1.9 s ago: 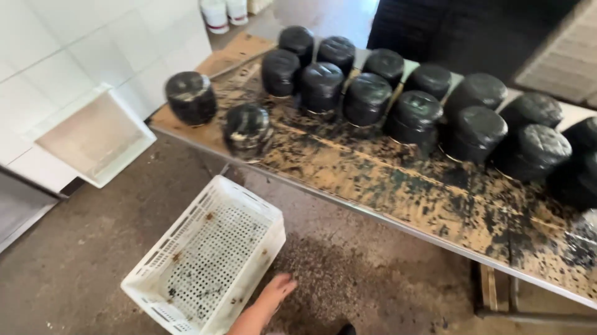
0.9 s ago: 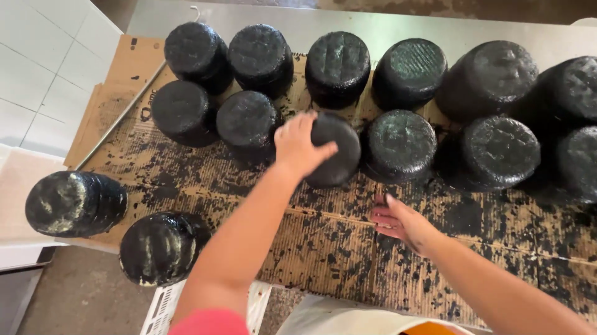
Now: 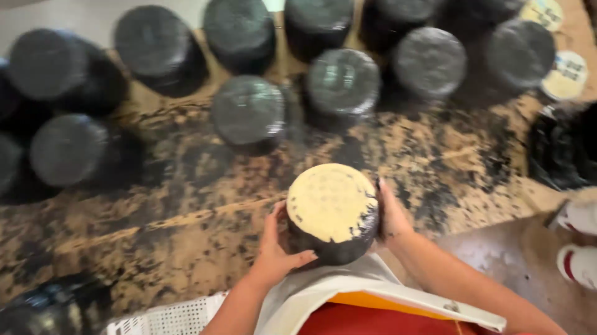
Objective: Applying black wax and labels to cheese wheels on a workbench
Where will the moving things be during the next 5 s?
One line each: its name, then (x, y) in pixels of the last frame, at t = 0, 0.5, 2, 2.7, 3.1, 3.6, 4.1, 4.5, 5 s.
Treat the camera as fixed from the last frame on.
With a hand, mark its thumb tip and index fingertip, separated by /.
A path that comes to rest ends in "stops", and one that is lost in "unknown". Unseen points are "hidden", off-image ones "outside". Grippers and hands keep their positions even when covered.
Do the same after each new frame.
black waxed cheese wheel: (332, 213) (450, 181) (462, 191) stops
small black paint roller: hidden outside outside outside outside (514, 154) (498, 165) (485, 176) (472, 197)
left hand: (314, 255)/(286, 205) (443, 227)/(406, 184) (394, 252)/(363, 223) (380, 255)/(351, 225) (378, 256)/(353, 224) (376, 258)/(352, 224) (368, 260)/(348, 226) (362, 264)/(344, 229) (354, 265)/(337, 231)
right hand: (379, 180)/(351, 186) (481, 148)/(461, 152) outside outside outside (547, 194)/(532, 187) (531, 208)/(519, 202) (521, 217)/(508, 210) (503, 244)/(491, 232)

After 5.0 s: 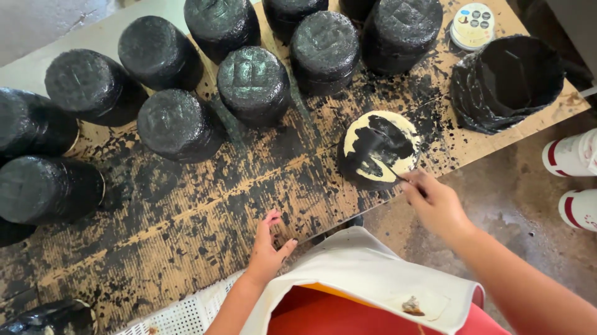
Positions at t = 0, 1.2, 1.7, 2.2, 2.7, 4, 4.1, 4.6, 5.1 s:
small black paint roller: (366, 149) (413, 157) (413, 148) (424, 114) (415, 126) (334, 140) (344, 127) (353, 122) (367, 119)
left hand: (293, 238)/(276, 211) (309, 234)/(291, 207) (339, 231)/(315, 208) (357, 235)/(328, 215) (367, 238)/(332, 221) (355, 237)/(324, 221) (353, 237)/(322, 220) (350, 240)/(321, 222) (350, 243)/(321, 224)
right hand: (408, 187)/(402, 180) (463, 172)/(458, 172) (465, 157)/(456, 155) (470, 130)/(459, 130) (460, 129)/(449, 130) (359, 102)/(356, 107) (368, 89)/(365, 92) (386, 87)/(378, 90) (411, 93)/(401, 94)

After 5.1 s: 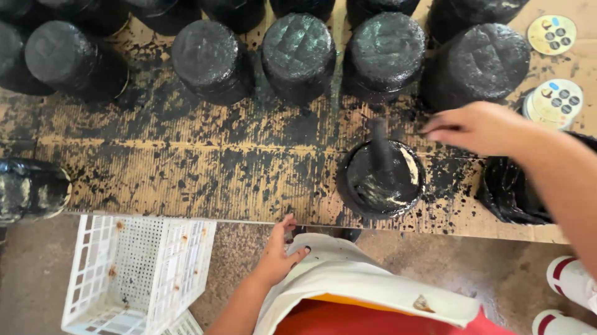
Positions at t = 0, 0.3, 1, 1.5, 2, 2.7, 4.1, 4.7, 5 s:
small black paint roller: (380, 144) (396, 134) (402, 148) (366, 131) (424, 156) (411, 208) (402, 219) (409, 203) (431, 169)
left hand: (306, 248)/(291, 217) (305, 248)/(291, 216) (302, 236)/(297, 203) (279, 233)/(278, 199) (261, 226)/(262, 197) (271, 221)/(275, 189) (271, 221)/(274, 187) (278, 218)/(282, 186) (290, 216)/(288, 184)
right hand: (434, 141)/(425, 137) (448, 153)/(442, 151) (443, 183)/(443, 180) (401, 172)/(400, 167) (440, 210)/(438, 209) (427, 259)/(427, 257) (395, 265)/(397, 260) (419, 254)/(417, 251) (447, 214)/(444, 211)

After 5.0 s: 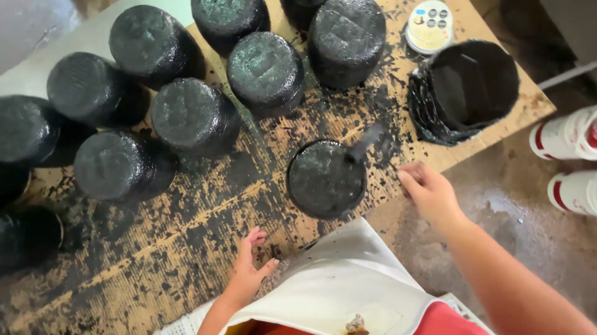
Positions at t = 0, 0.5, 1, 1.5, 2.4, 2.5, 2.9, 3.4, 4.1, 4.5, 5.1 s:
small black paint roller: (366, 143) (351, 135) (303, 129) (381, 156) (463, 162) (457, 147) (331, 131) (364, 141) (462, 120) stops
left hand: (275, 257)/(259, 229) (305, 251)/(279, 233) (318, 260)/(287, 246) (307, 261)/(285, 236) (281, 277)/(263, 245) (285, 273)/(267, 240) (295, 266)/(274, 237) (298, 261)/(275, 233) (301, 243)/(278, 217) (306, 237)/(277, 218) unknown
right hand: (400, 175)/(398, 173) (392, 142)/(387, 145) (346, 121)/(342, 125) (422, 191)/(418, 186) (466, 208)/(471, 204) (459, 195)/(463, 190) (378, 151)/(375, 149) (406, 174)/(407, 178) (460, 161)/(466, 156) (515, 94)/(519, 90) (443, 4)/(449, 1)

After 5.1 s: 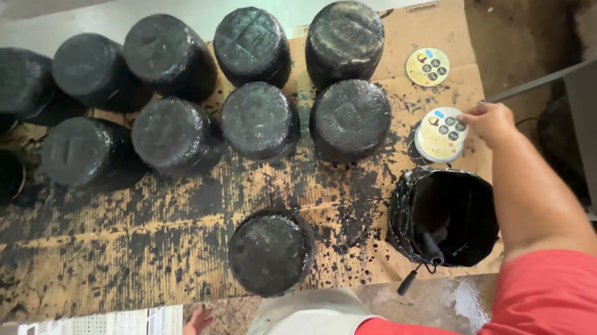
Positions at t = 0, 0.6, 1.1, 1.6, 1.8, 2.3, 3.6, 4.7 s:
black waxed cheese wheel: (271, 252) (271, 252) (271, 252) (271, 252) (271, 252) (271, 252) outside outside
round printed cheese label: (443, 132) (314, 250) (270, 257) (267, 260) (269, 258) (265, 260) outside outside
right hand: (459, 119)/(466, 118) (331, 243)/(333, 235) (279, 240)/(283, 232) (284, 258)/(288, 239) (284, 259)/(276, 232) (297, 266)/(300, 259) outside outside

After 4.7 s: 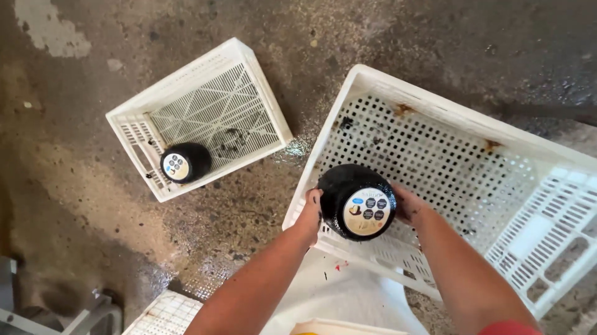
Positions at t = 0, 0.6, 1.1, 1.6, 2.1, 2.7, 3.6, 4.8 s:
black waxed cheese wheel: (358, 202) (343, 196) (343, 196) hidden hidden hidden hidden hidden
round printed cheese label: (367, 211) (344, 204) (344, 204) hidden hidden hidden hidden hidden
left hand: (320, 192)/(323, 190) (317, 212)/(304, 208) (370, 327)/(365, 315) unknown
right hand: (390, 185)/(379, 190) (430, 231)/(421, 226) outside outside outside outside outside outside

